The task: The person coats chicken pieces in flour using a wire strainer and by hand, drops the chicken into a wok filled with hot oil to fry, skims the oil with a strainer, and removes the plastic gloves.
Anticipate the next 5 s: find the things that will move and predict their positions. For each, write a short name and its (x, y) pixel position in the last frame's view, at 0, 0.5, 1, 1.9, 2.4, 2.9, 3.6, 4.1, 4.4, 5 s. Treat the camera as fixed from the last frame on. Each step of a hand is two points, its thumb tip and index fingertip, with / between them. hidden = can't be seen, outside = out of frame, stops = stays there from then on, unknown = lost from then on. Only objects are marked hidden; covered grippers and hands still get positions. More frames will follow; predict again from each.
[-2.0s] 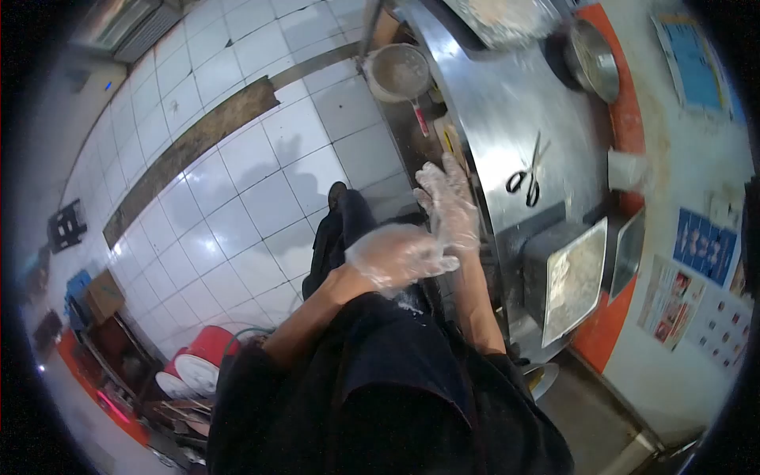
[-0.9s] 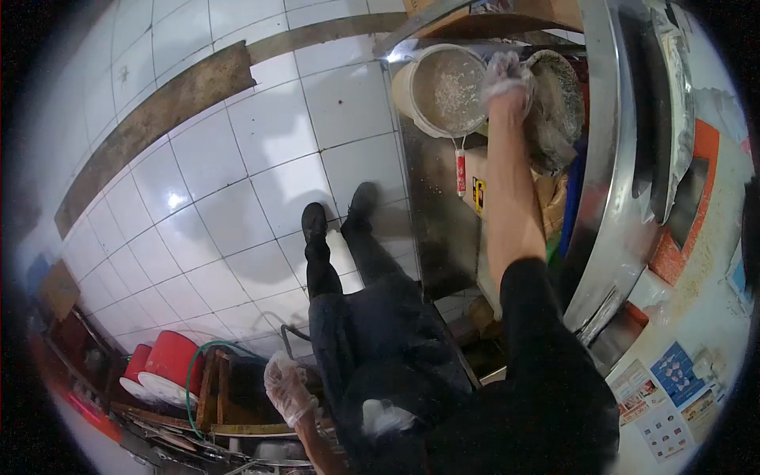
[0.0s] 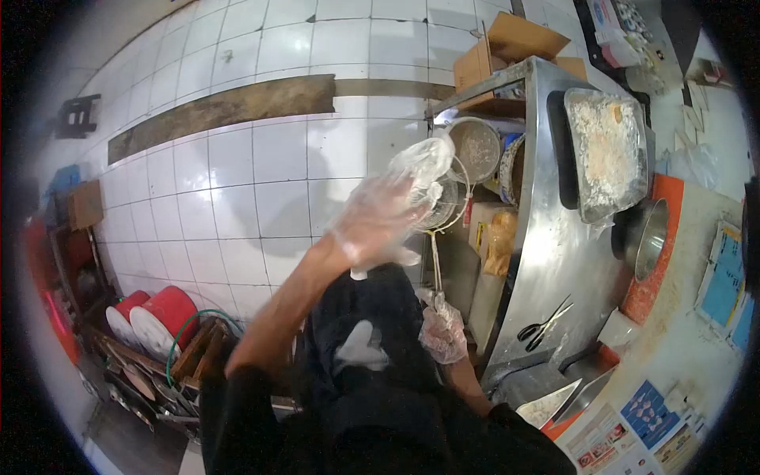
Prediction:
wire spider strainer: (435, 202) (514, 133) (511, 21) (628, 78) (597, 12) (534, 57) (522, 64) (527, 56) (527, 53) (548, 8)
left hand: (408, 243)/(429, 203) (499, 129)/(511, 97) (501, 9)/(505, 10) (603, 17)/(595, 19) outside (295, 11)/(285, 28) outside/(323, 6) outside/(330, 15) (330, 9)/(317, 30) outside
right hand: (446, 297)/(423, 290) (509, 290)/(485, 280) (558, 120)/(540, 110) (624, 107)/(605, 85) (583, 29)/(584, 31) (541, 87)/(543, 92) (542, 90)/(543, 94) (547, 73)/(549, 77) (544, 76)/(546, 80) (574, 34)/(574, 41)

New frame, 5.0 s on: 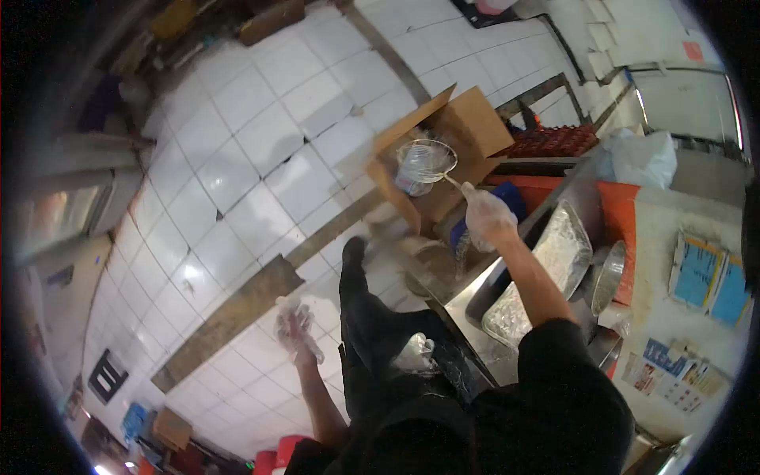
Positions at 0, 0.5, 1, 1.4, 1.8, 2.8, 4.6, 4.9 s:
wire spider strainer: (426, 163) (570, 259) (592, 390) (590, 382) (589, 370) (596, 402) (574, 416) (577, 408)
left hand: (291, 311)/(287, 303) (527, 343)/(528, 328) (549, 415)/(553, 407) (561, 400)/(563, 394) (565, 390)/(571, 377) (582, 408)/(581, 401) (560, 427)/(562, 418) (564, 421)/(563, 411)
right hand: (472, 201)/(474, 199) (521, 388)/(550, 373) (532, 454)/(544, 453) (546, 413)/(562, 403) (539, 411)/(553, 397) outside (434, 452)/(433, 449) (414, 445)/(416, 444)

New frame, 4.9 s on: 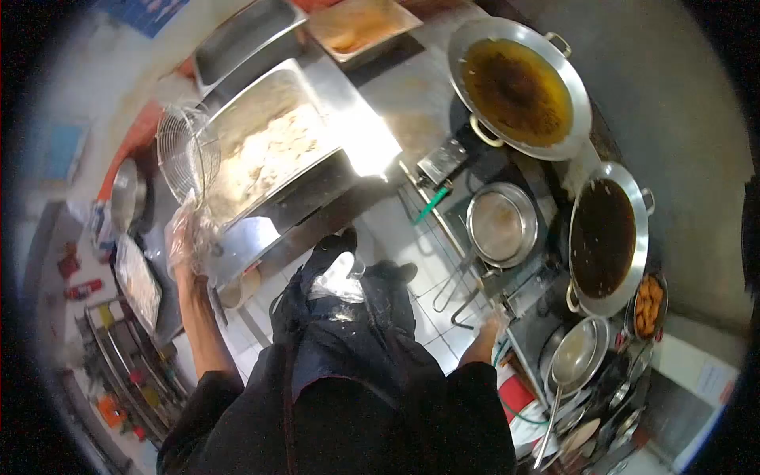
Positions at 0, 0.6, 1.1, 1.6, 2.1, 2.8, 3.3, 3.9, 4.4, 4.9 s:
wire spider strainer: (189, 154) (181, 173) (193, 159) (208, 141) (212, 135) (212, 163) (203, 157) (215, 140) (201, 158) (200, 156)
fine mesh oil skimmer: (496, 227) (496, 227) (496, 227) (510, 232) (603, 220) (628, 289) (616, 237) (627, 231) (647, 297) (609, 262)
left hand: (183, 214)/(190, 204) (184, 223)/(196, 220) (194, 209)/(202, 205) (203, 191)/(212, 189) (207, 193)/(217, 182) (216, 213)/(227, 213) (209, 212)/(216, 202) (214, 197)/(221, 183) (207, 210)/(218, 206) (206, 208)/(220, 202)
right hand: (490, 316)/(496, 310) (487, 317)/(496, 317) (484, 286)/(469, 278) (459, 309)/(452, 304) (551, 368)/(547, 347) (594, 332)/(598, 330) (585, 293)/(587, 289) (604, 310)/(603, 309) (613, 336)/(612, 337) (576, 322)/(575, 316)

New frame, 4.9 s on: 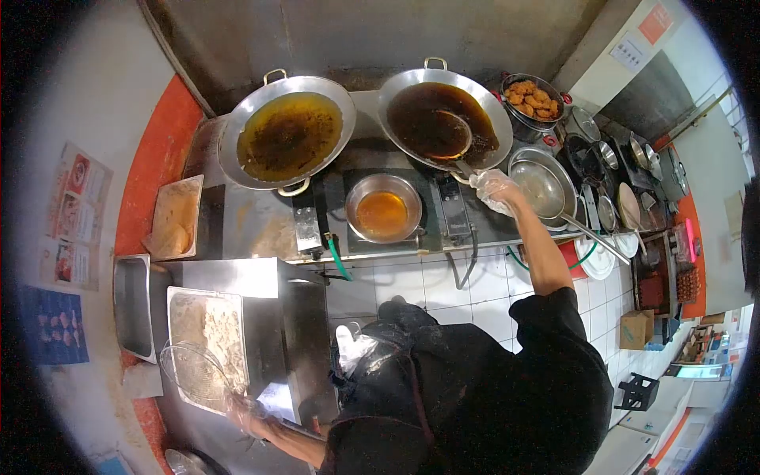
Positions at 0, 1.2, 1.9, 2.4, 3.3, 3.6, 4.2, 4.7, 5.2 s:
wire spider strainer: (195, 375) (176, 390) (192, 403) (217, 400) (210, 361) (214, 356) (224, 347) stops
fine mesh oil skimmer: (444, 135) (385, 207) (386, 214) stops
batch of floured chicken pieces: (223, 340) (223, 340) (223, 340) (221, 343) (195, 365) (206, 361) (218, 349) stops
left hand: (225, 395)/(230, 387) (207, 411)/(208, 409) (209, 427)/(214, 429) (230, 422)/(233, 424) (211, 384)/(208, 384) (218, 385)/(218, 386) (212, 373)/(213, 374) (207, 375)/(218, 373) (215, 373)/(212, 371)
right hand: (475, 188)/(473, 186) (422, 282)/(420, 261) (234, 373)/(203, 355) (245, 346)/(233, 343) (200, 372)/(186, 362) (177, 351)/(167, 343) (182, 305)/(177, 297) (186, 307)/(181, 300) (191, 286)/(185, 280)

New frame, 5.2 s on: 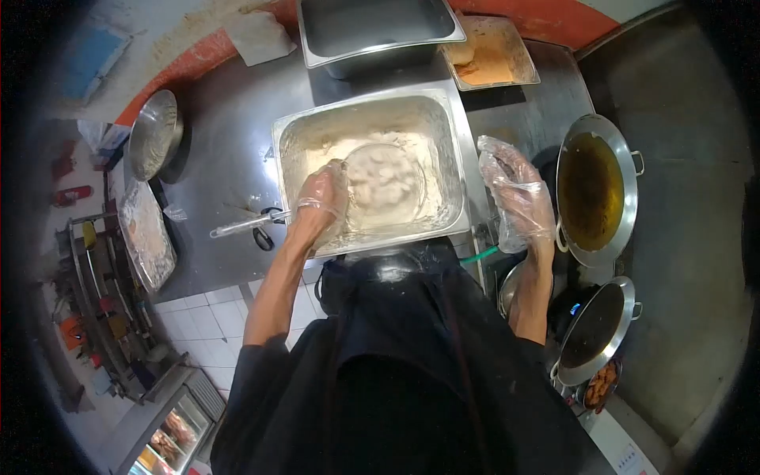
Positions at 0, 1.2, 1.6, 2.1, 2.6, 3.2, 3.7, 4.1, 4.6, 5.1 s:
wire spider strainer: (381, 185) (377, 99) (404, 123) (462, 167) (578, 273) (590, 345) (603, 353) (622, 381) (623, 311) (475, 174)
batch of floured chicken pieces: (381, 179) (378, 95) (399, 118) (449, 155) (576, 268) (590, 345) (601, 348) (596, 326) stops
batch of floured chicken pieces: hidden hidden hidden hidden hidden hidden hidden hidden (404, 185) (373, 178)
left hand: (335, 174)/(333, 164) (364, 161)/(335, 139) (391, 192)/(396, 192) (440, 219)/(439, 211) (495, 278)/(487, 250) (470, 246)/(456, 221) (427, 243)/(415, 219) (342, 211)/(326, 185) (375, 205)/(371, 158) (381, 214)/(389, 172)
right hand: (492, 173)/(490, 150) (384, 204)/(382, 168) (411, 236)/(422, 210) (469, 240)/(479, 216) (556, 319)/(569, 306) (584, 357)/(585, 356) (611, 361)/(612, 361) (614, 386)/(614, 387) (588, 345)/(597, 336) (488, 221)/(493, 218)

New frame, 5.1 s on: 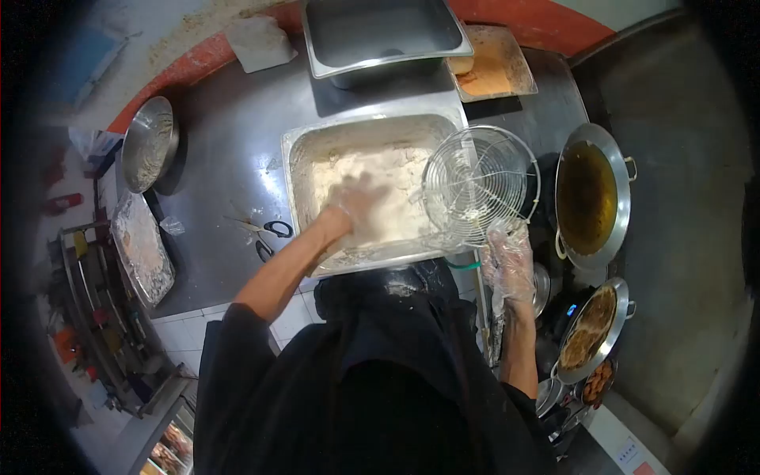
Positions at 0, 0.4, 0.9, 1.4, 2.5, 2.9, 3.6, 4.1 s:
wire spider strainer: (480, 186) (440, 161) (389, 187) (371, 227) (381, 227) (380, 228) (615, 327) (584, 337)
rectangular steel pan of flour: (378, 191) (368, 205) (375, 203) (368, 209) (377, 209) stops
batch of floured chicken pieces: (374, 190) (369, 216) (384, 194) (369, 226) (370, 227) (371, 231) (614, 323) (582, 336)
left hand: (382, 227)/(389, 183) (381, 245)/(383, 209) (394, 226)/(366, 175) (281, 198)/(269, 180) (289, 204)/(277, 185) (295, 195)/(287, 180) (377, 198)/(359, 176) (374, 212)/(352, 186)
right hand: (494, 233)/(498, 230) (464, 203)/(478, 190) (421, 221)/(434, 190) (412, 227)/(420, 202) (431, 227)/(432, 201) (434, 234)/(433, 207) (601, 351)/(599, 348) (590, 353)/(594, 353)

